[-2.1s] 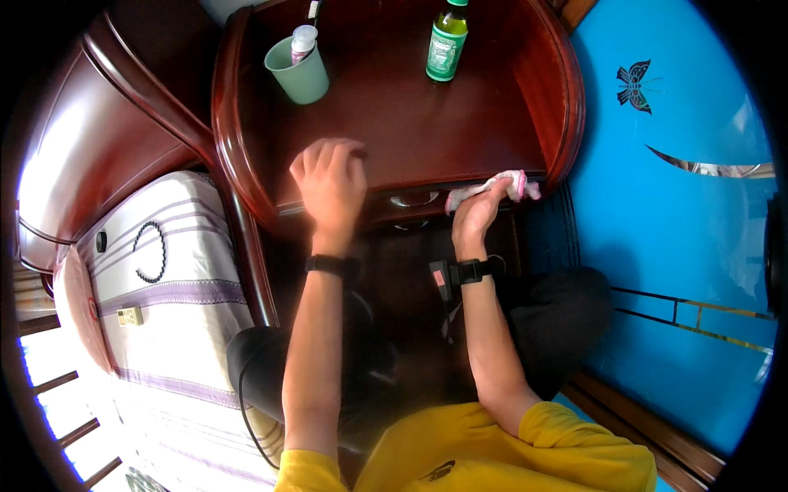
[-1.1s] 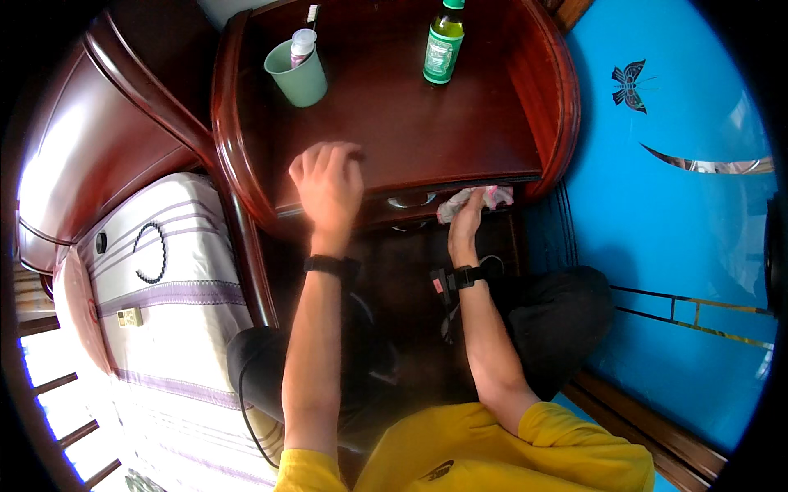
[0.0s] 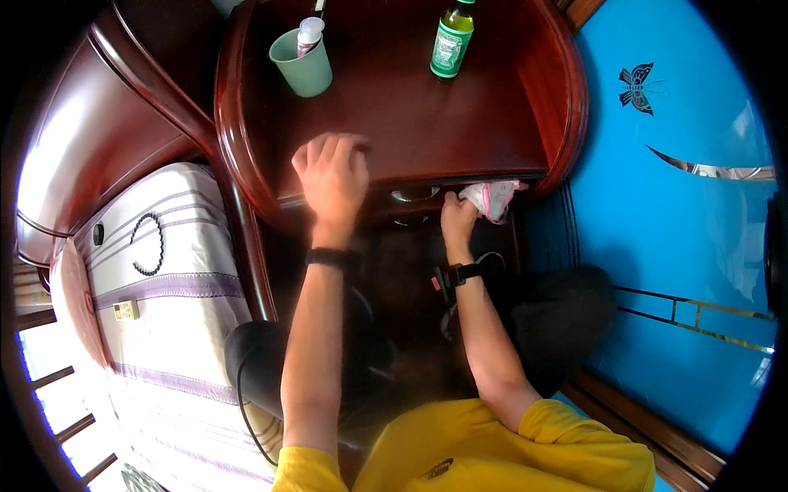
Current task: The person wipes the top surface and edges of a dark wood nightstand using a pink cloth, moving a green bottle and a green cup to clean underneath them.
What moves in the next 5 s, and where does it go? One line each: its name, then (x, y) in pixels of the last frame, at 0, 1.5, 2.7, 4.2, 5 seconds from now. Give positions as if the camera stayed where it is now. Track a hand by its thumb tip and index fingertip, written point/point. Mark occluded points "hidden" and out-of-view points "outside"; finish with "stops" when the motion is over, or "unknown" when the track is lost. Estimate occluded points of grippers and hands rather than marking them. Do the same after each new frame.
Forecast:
white cloth with pink edging: (490, 198) (421, 215) (369, 221) (475, 207) (486, 207)
right hand: (458, 192)/(465, 187) (393, 245)/(398, 216) (353, 255)/(349, 219) (457, 208)/(497, 194) (505, 196)/(496, 196)

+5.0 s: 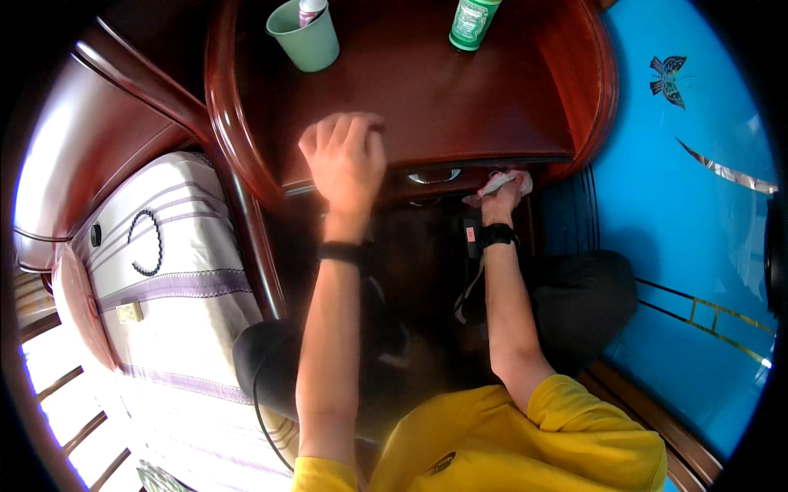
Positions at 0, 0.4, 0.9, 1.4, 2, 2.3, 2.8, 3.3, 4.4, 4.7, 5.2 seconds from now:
white cloth with pink edging: (500, 186) (506, 185) (500, 186) (455, 192) (437, 196) (422, 197) (403, 199) (326, 227) (407, 217) (450, 207) (507, 194)
right hand: (521, 175)/(509, 174) (529, 176)/(514, 164) (523, 175)/(504, 169) (479, 176)/(465, 176) (460, 186)/(440, 178) (448, 189)/(427, 181) (413, 193)/(393, 185) (370, 203)/(359, 198) (414, 204)/(409, 200) (466, 189)/(465, 191) (528, 183)/(518, 181)

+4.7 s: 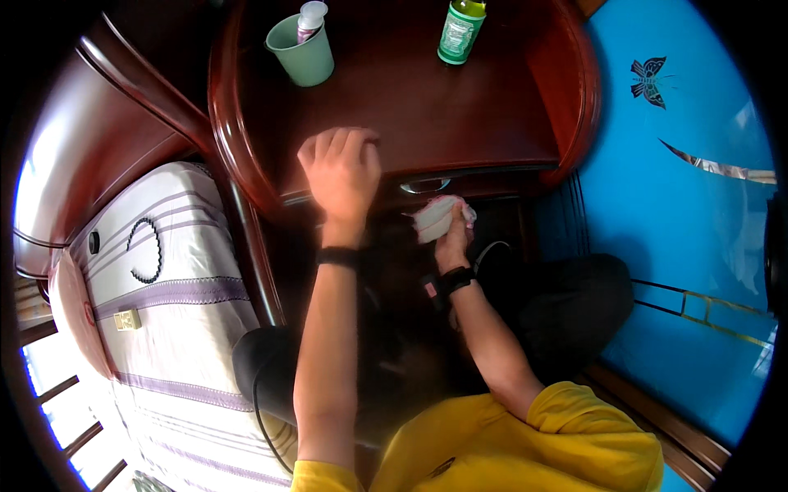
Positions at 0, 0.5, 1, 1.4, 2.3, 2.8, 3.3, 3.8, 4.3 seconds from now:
white cloth with pink edging: (441, 218) (496, 204) (467, 204) (404, 217) (326, 245) (402, 230) (539, 207) (513, 188) (447, 198)
left hand: (364, 140)/(371, 139) (361, 141)/(367, 139) (298, 152)/(301, 127) (266, 164)/(221, 158) (270, 163)/(218, 156) (259, 166)/(213, 159) (262, 160)/(219, 153) stops
right hand: (456, 199)/(455, 201) (516, 192)/(507, 190) (489, 191)/(479, 190) (425, 197)/(414, 199) (326, 236)/(316, 239) (399, 213)/(397, 214) (548, 201)/(537, 191) (503, 188)/(514, 177) (426, 225)/(450, 195)

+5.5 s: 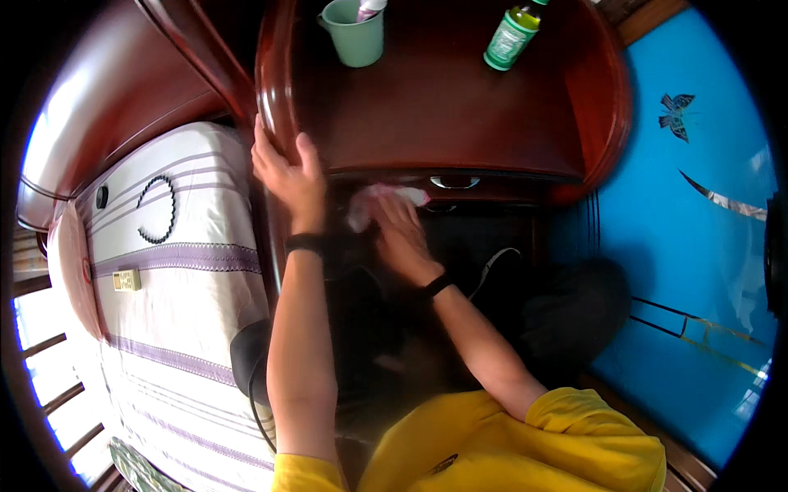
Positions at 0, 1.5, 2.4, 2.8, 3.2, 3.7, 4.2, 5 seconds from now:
white cloth with pink edging: (384, 203) (579, 181) (524, 148) (479, 139) (381, 137) (392, 134) (531, 133) (459, 132)
right hand: (383, 240)/(377, 201) (561, 187)/(565, 174) (511, 162)/(510, 134) (441, 165)/(456, 115) (350, 173)/(345, 118) (354, 173)/(357, 113) (508, 139)/(521, 101) (426, 166)/(437, 108)

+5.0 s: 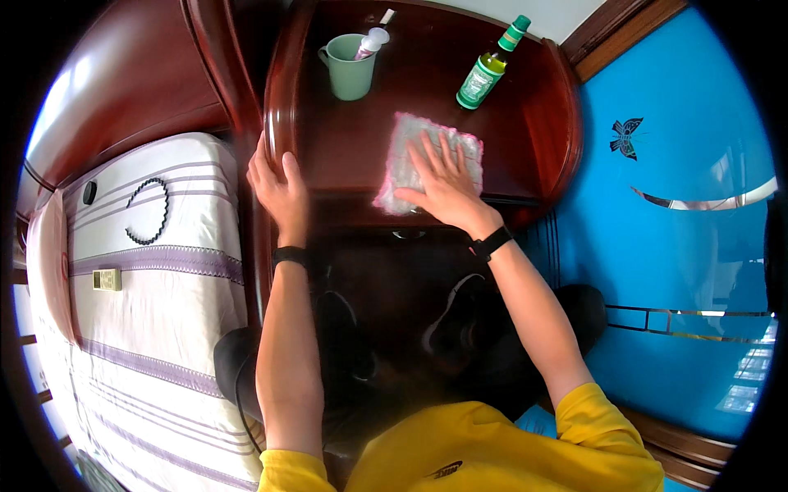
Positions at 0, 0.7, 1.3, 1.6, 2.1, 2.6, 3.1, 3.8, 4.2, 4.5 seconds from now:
white cloth with pink edging: (430, 164) (366, 159) (350, 158) (350, 159) (350, 163) (352, 165) (425, 167) (480, 171) (425, 166) (360, 161)
right hand: (399, 194)/(411, 143) (320, 198)/(334, 136) (307, 202)/(317, 139) (312, 203)/(317, 141) (317, 205)/(319, 142) (311, 200)/(314, 144) (389, 197)/(394, 142) (448, 198)/(455, 144) (389, 196)/(393, 141) (322, 196)/(324, 140)

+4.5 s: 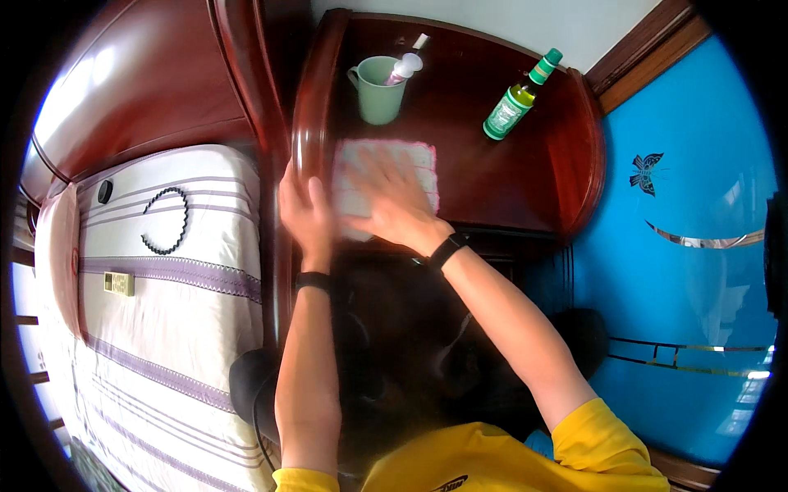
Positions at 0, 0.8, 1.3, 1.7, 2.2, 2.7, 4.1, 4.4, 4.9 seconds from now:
white cloth with pink edging: (385, 187) (479, 199) (528, 199) (482, 195) (381, 186) (433, 193) (526, 143) (530, 137) (532, 154)
left hand: (312, 176)/(292, 160) (307, 178)/(287, 165) (312, 164)/(283, 143) (315, 161)/(284, 141) (320, 165)/(291, 141) (314, 163)/(285, 140) (307, 169)/(275, 152) (309, 172)/(277, 151) (315, 165)/(282, 146)
right hand: (345, 219)/(350, 163) (447, 212)/(456, 169) (511, 196)/(523, 166) (451, 205)/(459, 168) (341, 221)/(346, 165) (396, 213)/(403, 167) (505, 136)/(521, 119) (508, 128)/(519, 109) (508, 146)/(526, 133)

